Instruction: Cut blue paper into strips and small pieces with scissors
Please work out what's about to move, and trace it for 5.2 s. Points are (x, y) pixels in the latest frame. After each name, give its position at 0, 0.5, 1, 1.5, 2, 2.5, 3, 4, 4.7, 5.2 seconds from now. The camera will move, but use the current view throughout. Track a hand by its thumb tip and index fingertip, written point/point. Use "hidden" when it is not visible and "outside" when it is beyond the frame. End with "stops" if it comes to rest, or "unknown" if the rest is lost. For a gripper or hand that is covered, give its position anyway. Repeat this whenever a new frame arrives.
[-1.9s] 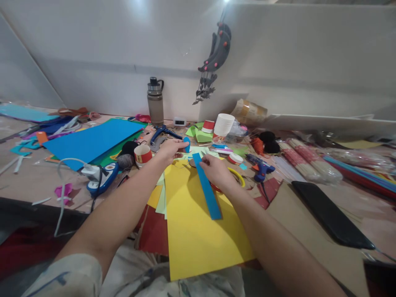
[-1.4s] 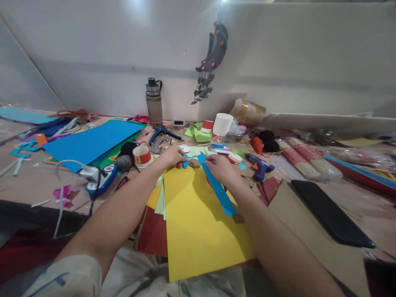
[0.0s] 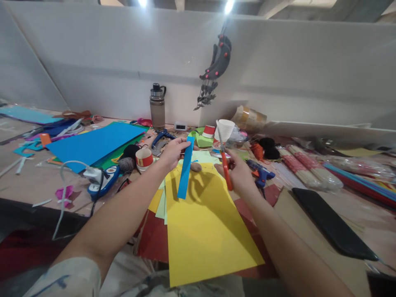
long blue paper strip: (186, 168) (183, 165) (192, 171) (180, 164) (179, 164) (192, 165) (194, 162) (179, 162) stops
red and yellow scissors: (225, 163) (211, 163) (210, 165) (208, 167) (210, 166) (209, 165) (211, 164) (213, 171) stops
left hand: (193, 142)/(191, 143) (194, 139)/(192, 140) (197, 141)/(195, 142) (190, 139)/(187, 139) (191, 142)/(186, 139) (192, 142)/(188, 139) (191, 140)/(187, 139) (189, 151)/(188, 138) (189, 154)/(189, 142) (188, 154)/(190, 143)
right hand: (218, 165)/(220, 152) (203, 166)/(201, 153) (199, 167)/(202, 166) (198, 169)/(202, 172) (200, 169)/(204, 173) (199, 168)/(205, 173) (203, 166)/(206, 171) (203, 173)/(208, 177) stops

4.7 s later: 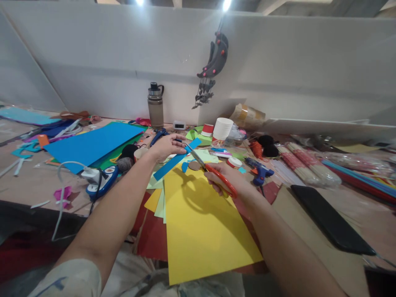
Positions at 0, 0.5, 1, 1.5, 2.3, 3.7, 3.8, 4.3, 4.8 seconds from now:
long blue paper strip: (174, 162) (173, 162) (173, 162) (172, 165) (173, 170) stops
red and yellow scissors: (211, 170) (211, 170) (211, 169) (212, 172) (218, 162) (217, 160) (212, 163) (208, 166) (209, 166)
left hand: (187, 153)/(187, 141) (186, 153)/(188, 141) (187, 154)/(189, 142) (186, 157)/(188, 146) (190, 162)/(193, 159) (199, 136)/(197, 134) (195, 139)/(194, 134) (192, 138)/(188, 139) (193, 139)/(189, 141)
right hand: (202, 175)/(203, 176) (202, 174)/(204, 177) (203, 175)/(208, 178) (205, 178)/(205, 180) (211, 165)/(212, 162) (205, 159)/(206, 154) (202, 163)/(202, 162) (200, 165)/(200, 169) (200, 165)/(200, 169)

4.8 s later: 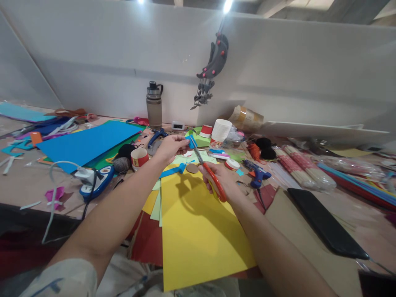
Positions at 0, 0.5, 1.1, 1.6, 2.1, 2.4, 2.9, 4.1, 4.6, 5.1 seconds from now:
small blue paper cutout: (192, 142) (191, 143) (193, 145) (194, 151) (190, 150) (192, 145) (188, 137) (190, 141) stops
left hand: (191, 140)/(187, 142) (190, 141)/(188, 143) (191, 144)/(190, 145) (191, 149)/(191, 151) (193, 145)/(188, 146) (193, 142)/(189, 143) (189, 136)/(185, 138) (192, 138)/(186, 140) stops
right hand: (198, 167)/(198, 171) (198, 167)/(198, 173) (196, 169)/(198, 172) (196, 170)/(197, 175) (200, 167)/(203, 169) (202, 163)/(205, 168) (199, 170)/(199, 168) (199, 168)/(199, 172) stops

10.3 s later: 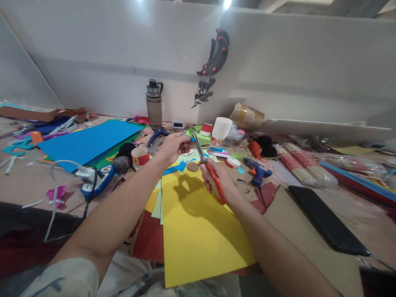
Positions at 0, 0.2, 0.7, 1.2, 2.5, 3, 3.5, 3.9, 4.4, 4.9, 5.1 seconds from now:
red and yellow scissors: (209, 167) (208, 168) (207, 168) (207, 168) (209, 166) (211, 168) (210, 167) (210, 169) (211, 169) (210, 175) (210, 181)
small blue paper cutout: (192, 139) (192, 140) (190, 138) (189, 137) (192, 137) (192, 143) (193, 141) (192, 143) (188, 146) hidden hidden
left hand: (191, 138)/(190, 140) (191, 137)/(190, 140) (193, 138)/(191, 140) (191, 137)/(189, 139) (195, 139)/(193, 139) (197, 143)/(191, 144) (194, 142)/(192, 143) (191, 144)/(191, 147) (190, 148)/(188, 149) (185, 158)/(182, 158) (186, 152)/(184, 151)

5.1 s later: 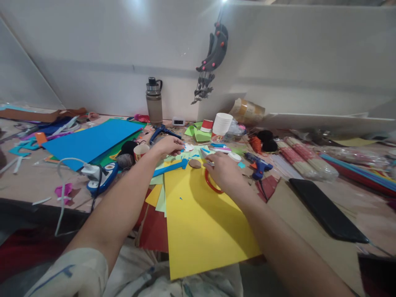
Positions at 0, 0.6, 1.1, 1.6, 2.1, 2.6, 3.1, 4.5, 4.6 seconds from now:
small rounded blue paper piece: (184, 163) (184, 163) (199, 155) (193, 145) (179, 130) (179, 130) (183, 134) (211, 148) (213, 144)
small blue paper cutout: hidden hidden (184, 147) (187, 149) (177, 135) (177, 134) (180, 138) (187, 147) (189, 146)
left hand: (187, 148)/(185, 147) (185, 139)/(181, 139) (186, 142)/(184, 143) (193, 147)/(190, 147) (181, 128)/(178, 130) (179, 129)/(177, 130) (185, 132)/(181, 135) (188, 147)/(189, 143) (194, 139)/(193, 142)
right hand: (204, 163)/(205, 162) (185, 167)/(184, 160) (202, 156)/(200, 156) (197, 142)/(195, 144) (190, 147)/(190, 147) (194, 139)/(191, 140) (193, 136)/(191, 137) (201, 152)/(204, 152) (201, 146)/(206, 147)

